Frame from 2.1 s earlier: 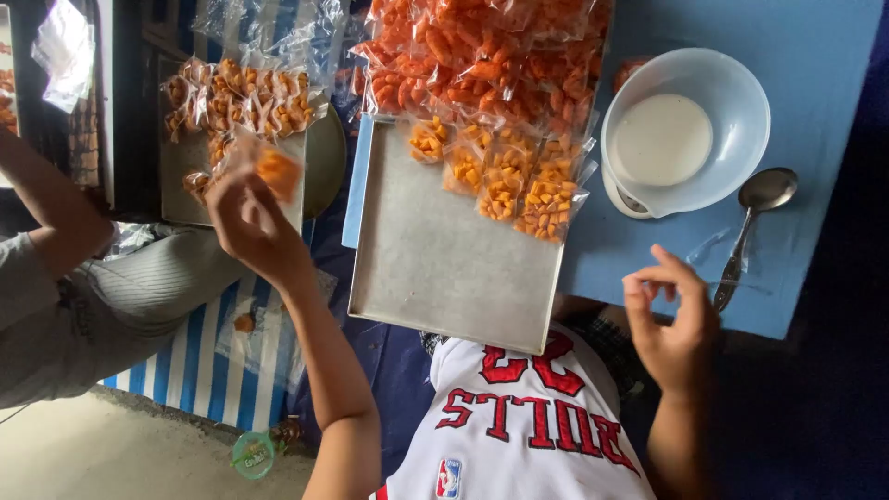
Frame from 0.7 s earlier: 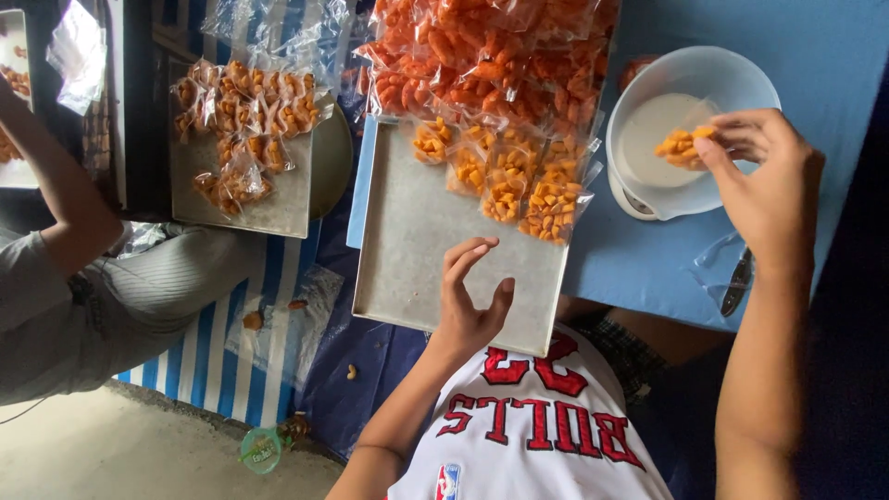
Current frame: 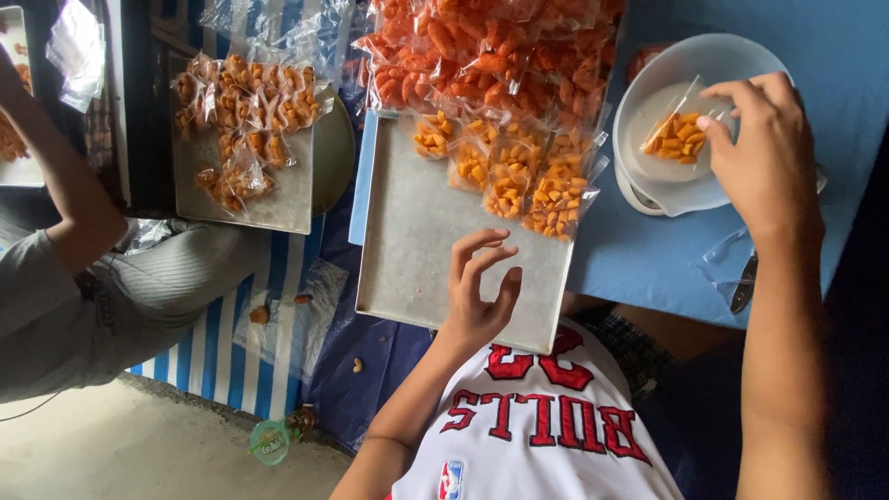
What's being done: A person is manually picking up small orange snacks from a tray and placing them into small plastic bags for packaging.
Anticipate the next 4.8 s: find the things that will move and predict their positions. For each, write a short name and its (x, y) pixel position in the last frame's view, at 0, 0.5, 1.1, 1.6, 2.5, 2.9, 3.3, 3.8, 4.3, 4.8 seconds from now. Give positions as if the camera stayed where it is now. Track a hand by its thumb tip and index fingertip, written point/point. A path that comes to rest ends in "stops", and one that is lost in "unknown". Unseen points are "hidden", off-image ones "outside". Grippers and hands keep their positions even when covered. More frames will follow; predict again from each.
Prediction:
small clear bag of orange snacks: (678, 136) (678, 136) (678, 136) (678, 136) (667, 182) (541, 275) (482, 245) (366, 132) (387, 123) (400, 122)
left hand: (513, 266)/(511, 251) (507, 267)/(511, 260) (504, 274)/(511, 268) (503, 272)/(511, 271) (563, 316)/(539, 259) (556, 301)/(552, 266) (495, 259)/(481, 224) (376, 129)/(363, 120) (384, 122)/(382, 104) (396, 124)/(388, 103)
right hand: (708, 124)/(708, 96) (740, 108)/(746, 53) (741, 114)/(735, 73) (719, 119)/(709, 87) (713, 206)/(684, 202) (564, 294)/(533, 291) (559, 305)/(550, 277) (576, 303)/(586, 268) (581, 298)/(593, 265) (579, 293)/(591, 262)

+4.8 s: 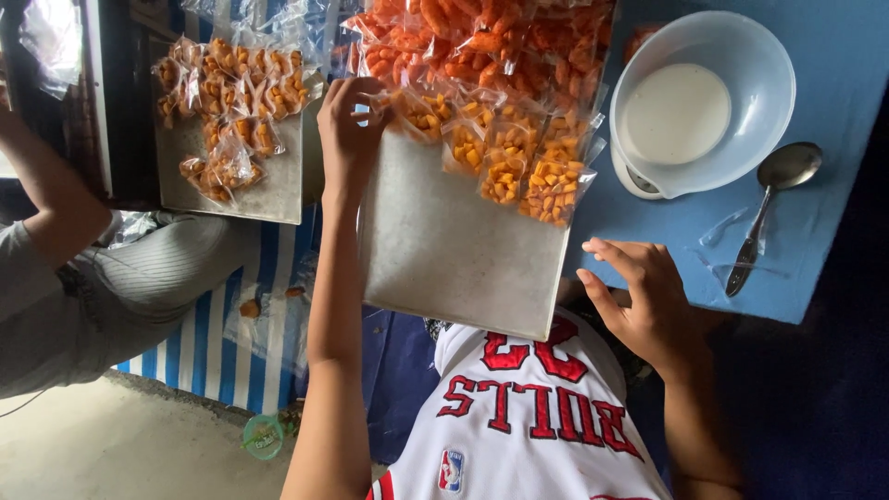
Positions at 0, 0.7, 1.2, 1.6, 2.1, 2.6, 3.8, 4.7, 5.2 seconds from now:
small clear bag of orange snacks: (233, 167) (233, 167) (227, 164) (238, 178) (206, 175) (467, 258) (688, 133) (682, 125) (682, 125)
left hand: (393, 109)/(386, 87) (270, 187)/(237, 162) (253, 169)/(251, 170) (218, 176)/(216, 172) (190, 187)/(185, 179) (451, 263)/(466, 277) (516, 265)/(518, 249) (511, 251)/(520, 249) (511, 251)/(519, 249)
right hand: (584, 279)/(597, 246) (581, 268)/(606, 232) (588, 268)/(607, 232) (582, 265)/(601, 230) (575, 268)/(591, 233) (517, 309)/(573, 231) (720, 118)/(741, 78) (738, 95)/(765, 41) (762, 89)/(771, 43)

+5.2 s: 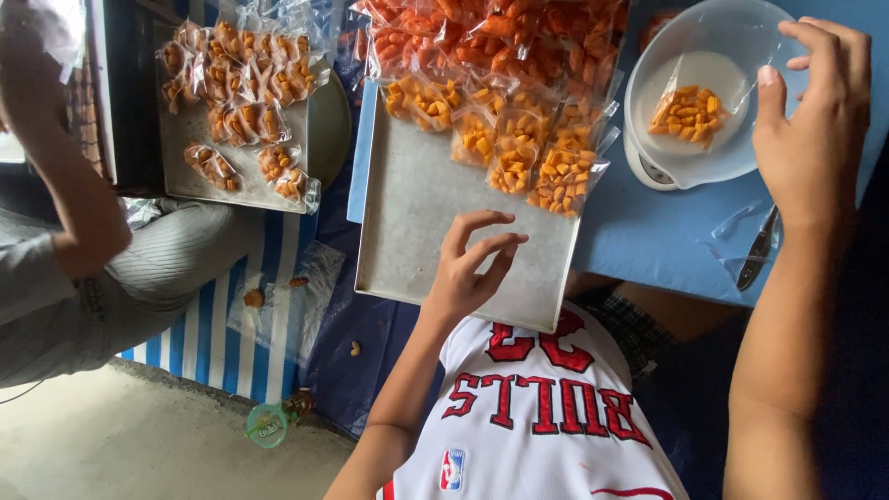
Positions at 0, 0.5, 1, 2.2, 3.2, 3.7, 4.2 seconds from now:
small clear bag of orange snacks: (689, 112) (689, 112) (689, 112) (689, 112) (564, 257) (540, 250) (535, 249)
left hand: (512, 240)/(521, 238) (510, 241)/(519, 237) (511, 239)/(519, 237) (508, 239)/(518, 237) (541, 261)/(586, 237) (547, 275)/(547, 238) (548, 275)/(536, 239)
right hand: (772, 76)/(782, 28) (805, 64)/(820, 29) (759, 86)/(776, 47) (729, 63)/(724, 26) (614, 276)/(561, 290) (601, 284)/(573, 286) (607, 281)/(602, 276)

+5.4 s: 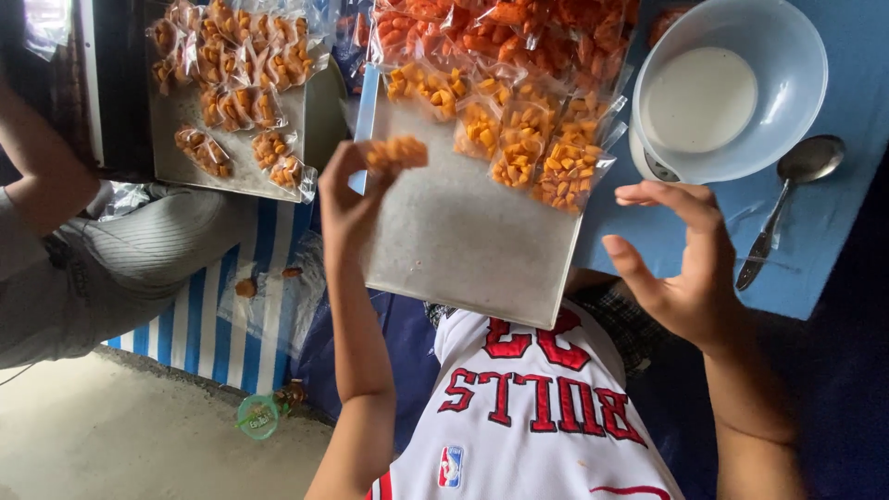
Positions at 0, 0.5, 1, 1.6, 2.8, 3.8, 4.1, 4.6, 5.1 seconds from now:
small clear bag of orange snacks: (396, 154) (421, 106) (435, 110) (438, 120) stops
small clear bag of orange snacks: (286, 171) (286, 171) (286, 171) (286, 171) (282, 176) (613, 202) (745, 131) (704, 125) (700, 117)
left hand: (399, 164)/(389, 155) (415, 131)/(403, 123) (435, 136)/(415, 107) (246, 152)/(238, 142) (266, 186)/(264, 184) (558, 262)/(561, 250) (520, 243)/(524, 243) (502, 239)/(507, 240) (506, 244)/(512, 244)
right hand: (612, 240)/(647, 190) (669, 228)/(709, 196) (665, 224)/(699, 191) (689, 220)/(734, 189) (653, 252)/(683, 210) (622, 225)/(631, 216) (749, 133)/(802, 104) (724, 112)/(727, 99) (732, 101)/(736, 80)

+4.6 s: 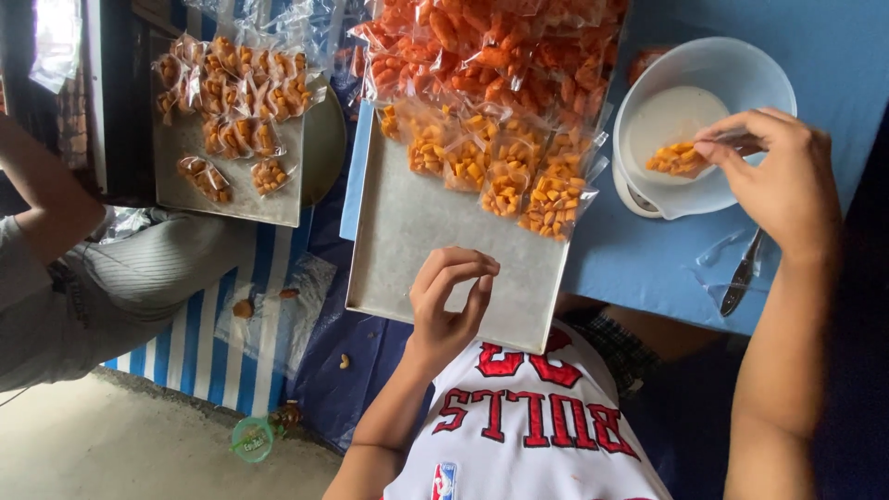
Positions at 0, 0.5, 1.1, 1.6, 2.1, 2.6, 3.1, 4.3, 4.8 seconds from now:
small clear bag of orange snacks: (681, 158) (676, 151) (676, 151) (676, 151) (676, 151) (676, 151) (678, 149) (535, 252) (386, 192)
left hand: (486, 271)/(490, 273) (490, 276)/(496, 276) (483, 289)/(487, 288) (470, 289)/(474, 288) (480, 283)/(483, 283) (482, 281)/(485, 280) (485, 276)/(487, 278) (545, 318)/(526, 241) (400, 202)/(380, 188)
right hand: (700, 146)/(702, 134) (708, 135)/(711, 116) (735, 117)/(725, 84) (737, 120)/(729, 85) (714, 130)/(705, 96) (712, 123)/(704, 87) (717, 120)/(715, 107) (558, 287)/(541, 277) (533, 299)/(525, 267)

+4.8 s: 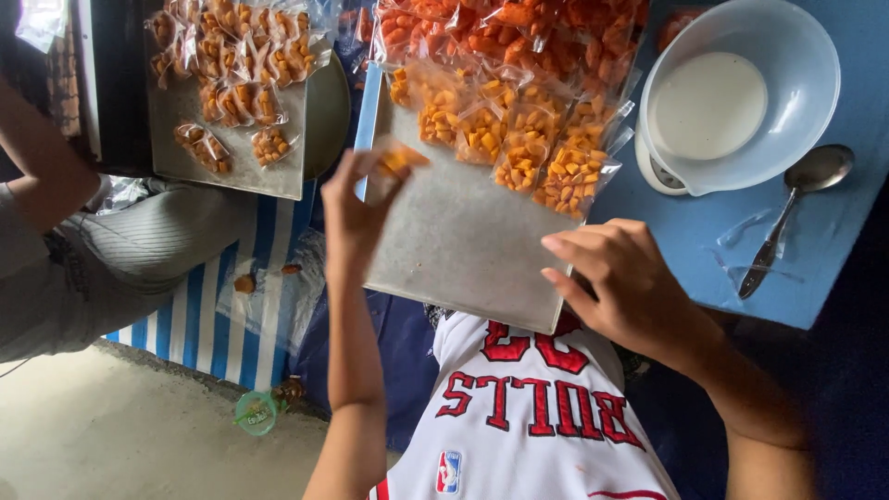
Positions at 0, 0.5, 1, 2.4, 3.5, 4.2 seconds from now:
small clear bag of orange snacks: (399, 161) (401, 97) stops
small clear bag of orange snacks: (271, 144) (271, 144) hidden (279, 145) (515, 252) (619, 224)
left hand: (413, 172)/(392, 157) (403, 115)/(386, 98) (340, 126)/(314, 90) (301, 155)/(276, 129) (489, 259)/(493, 252) (544, 260)/(554, 244)
right hand: (551, 276)/(547, 242) (579, 263)/(575, 227) (579, 273)/(585, 225) (577, 292)/(587, 222) (501, 299)/(546, 254) (627, 245)/(658, 224)

